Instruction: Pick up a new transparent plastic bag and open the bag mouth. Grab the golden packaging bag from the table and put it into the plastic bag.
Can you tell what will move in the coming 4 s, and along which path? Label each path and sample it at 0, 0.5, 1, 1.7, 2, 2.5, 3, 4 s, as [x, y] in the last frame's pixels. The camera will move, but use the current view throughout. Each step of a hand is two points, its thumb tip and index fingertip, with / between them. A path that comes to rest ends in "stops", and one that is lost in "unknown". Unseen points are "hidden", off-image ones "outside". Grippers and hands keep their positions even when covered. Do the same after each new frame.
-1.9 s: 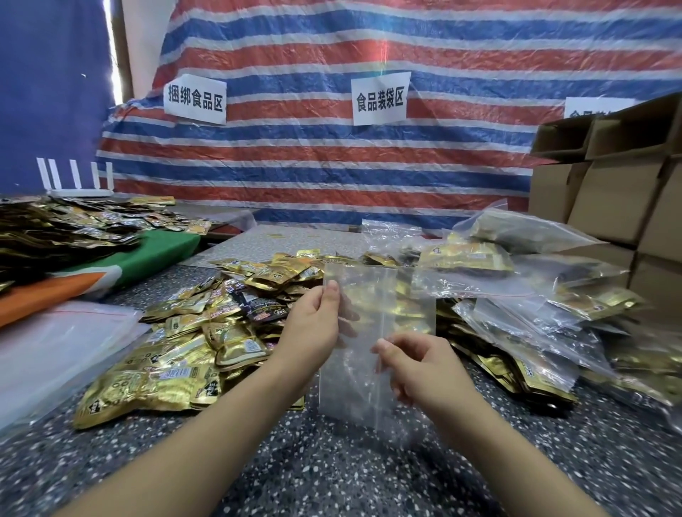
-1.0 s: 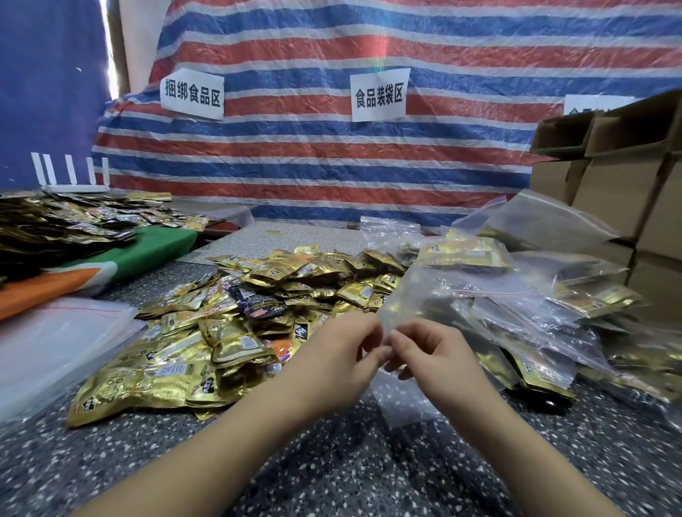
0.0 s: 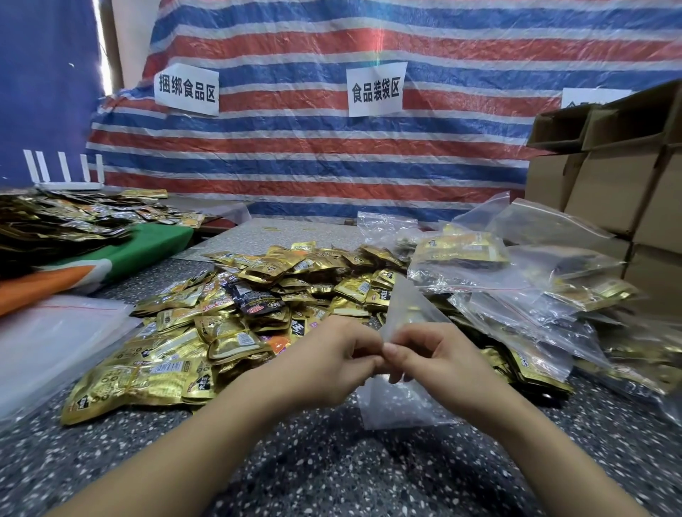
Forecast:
clear zip plastic bag: [407, 360] [406, 348] [427, 373] [400, 384] [384, 384] [377, 378] [384, 384] [389, 385]
left hand: [386, 359]/[378, 376] [345, 299]/[341, 322] [419, 383]/[386, 365] [345, 299]/[312, 335] [338, 308]/[307, 338] [338, 308]/[305, 338] [340, 310]/[309, 338] [328, 295]/[320, 321]
right hand: [382, 345]/[381, 363] [432, 314]/[445, 342] [431, 320]/[435, 344] [412, 267]/[406, 272] [387, 289]/[386, 292] [386, 297]/[390, 303] [381, 309]/[387, 308] [384, 268]/[368, 250]

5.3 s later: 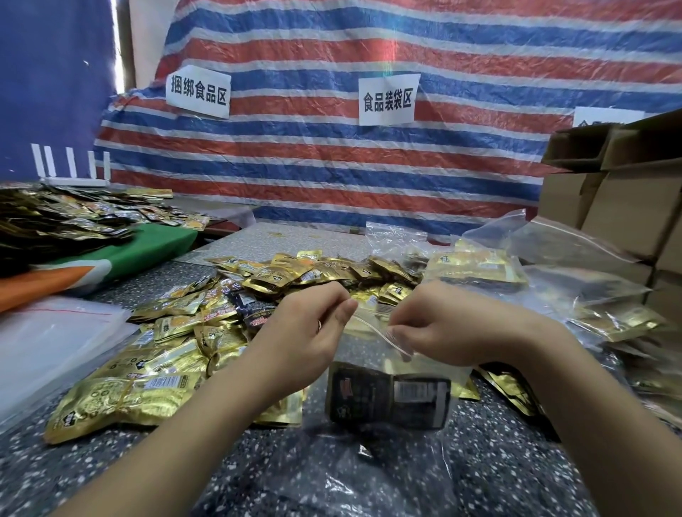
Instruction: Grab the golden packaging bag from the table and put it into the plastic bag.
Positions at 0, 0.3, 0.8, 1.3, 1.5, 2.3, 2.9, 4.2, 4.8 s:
clear zip plastic bag: [375, 410] [387, 376] [384, 377] [380, 370] [378, 376] [376, 385] [377, 385] [378, 399] [375, 384]
black snack packet bundle: [388, 399] [392, 403] [384, 395] [377, 390] [375, 387] [369, 393] [376, 396] [387, 399] [381, 418]
golden snack packet bundle: hidden hidden hidden hidden hidden [384, 264] [427, 236] [392, 346] [378, 360]
left hand: [354, 298]/[347, 322] [350, 278]/[347, 300] [361, 313]/[336, 341] [358, 323]/[330, 348] [357, 323]/[330, 349] [348, 315]/[328, 342] [336, 314]/[332, 333] [353, 315]/[358, 311] [338, 284]/[345, 293]
right hand: [385, 324]/[408, 350] [395, 285]/[417, 314] [412, 255]/[416, 281] [406, 283]/[407, 281] [395, 303]/[406, 290] [378, 251]/[389, 273] [435, 229]/[420, 225] [371, 343]/[389, 346] [361, 306]/[397, 323]

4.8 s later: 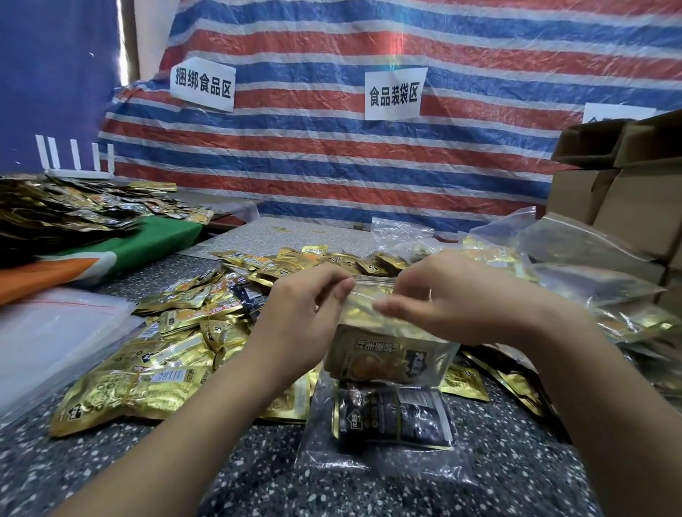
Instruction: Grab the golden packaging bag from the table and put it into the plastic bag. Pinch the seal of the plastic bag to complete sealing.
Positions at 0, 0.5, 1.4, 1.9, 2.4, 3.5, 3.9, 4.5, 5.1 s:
clear zip plastic bag: [386, 382] [430, 345] [437, 319] [434, 319] [431, 322] [424, 316] [394, 290] [410, 297] [385, 280]
black snack packet bundle: [392, 417] [421, 426] [429, 396] [419, 403] [413, 405] [398, 394] [369, 368] [375, 373] [357, 358]
golden snack packet bundle: [389, 357] [432, 362] [450, 347] [449, 350] [441, 351] [429, 344] [397, 321] [408, 333] [384, 314]
left hand: [349, 279]/[355, 289] [383, 212]/[391, 220] [433, 184]/[433, 195] [435, 184]/[446, 211] [437, 193]/[446, 214] [407, 175]/[415, 201] [364, 155]/[374, 183] [413, 168]/[421, 193] [348, 138]/[362, 161]
right hand: [373, 302]/[409, 320] [432, 230]/[445, 250] [446, 200]/[457, 224] [452, 189]/[462, 224] [441, 198]/[456, 222] [443, 200]/[459, 227] [453, 206]/[472, 230] [439, 198]/[448, 218] [460, 215]/[482, 235]

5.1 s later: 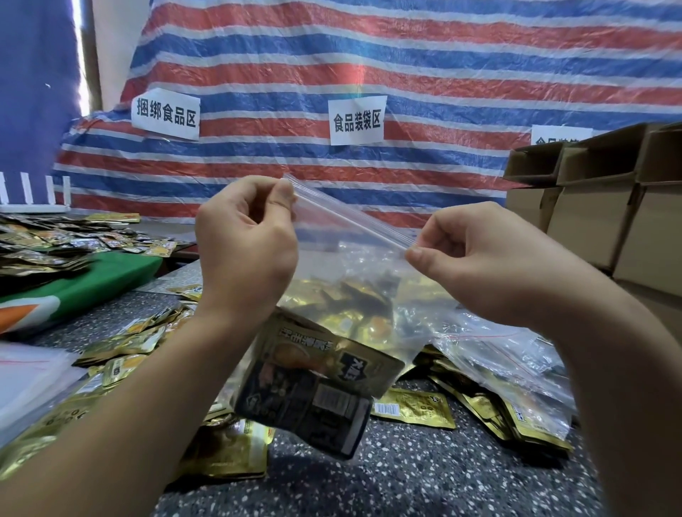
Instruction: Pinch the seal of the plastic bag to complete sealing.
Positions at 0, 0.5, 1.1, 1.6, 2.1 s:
clear zip plastic bag: [330, 318] [334, 315] [341, 332] [359, 375] [465, 289]
black snack packet bundle: [303, 405] [301, 404] [303, 408] [332, 432] [431, 319]
golden snack packet bundle: [330, 354] [322, 348] [334, 369] [356, 378] [435, 289]
left hand: [285, 177]/[301, 198] [266, 176]/[285, 198] [319, 204]/[332, 226] [347, 221]/[341, 226] [351, 241]/[348, 230]
right hand: [401, 248]/[423, 267] [414, 250]/[432, 266] [344, 279]/[361, 259] [357, 320]/[349, 330] [484, 276]/[478, 269]

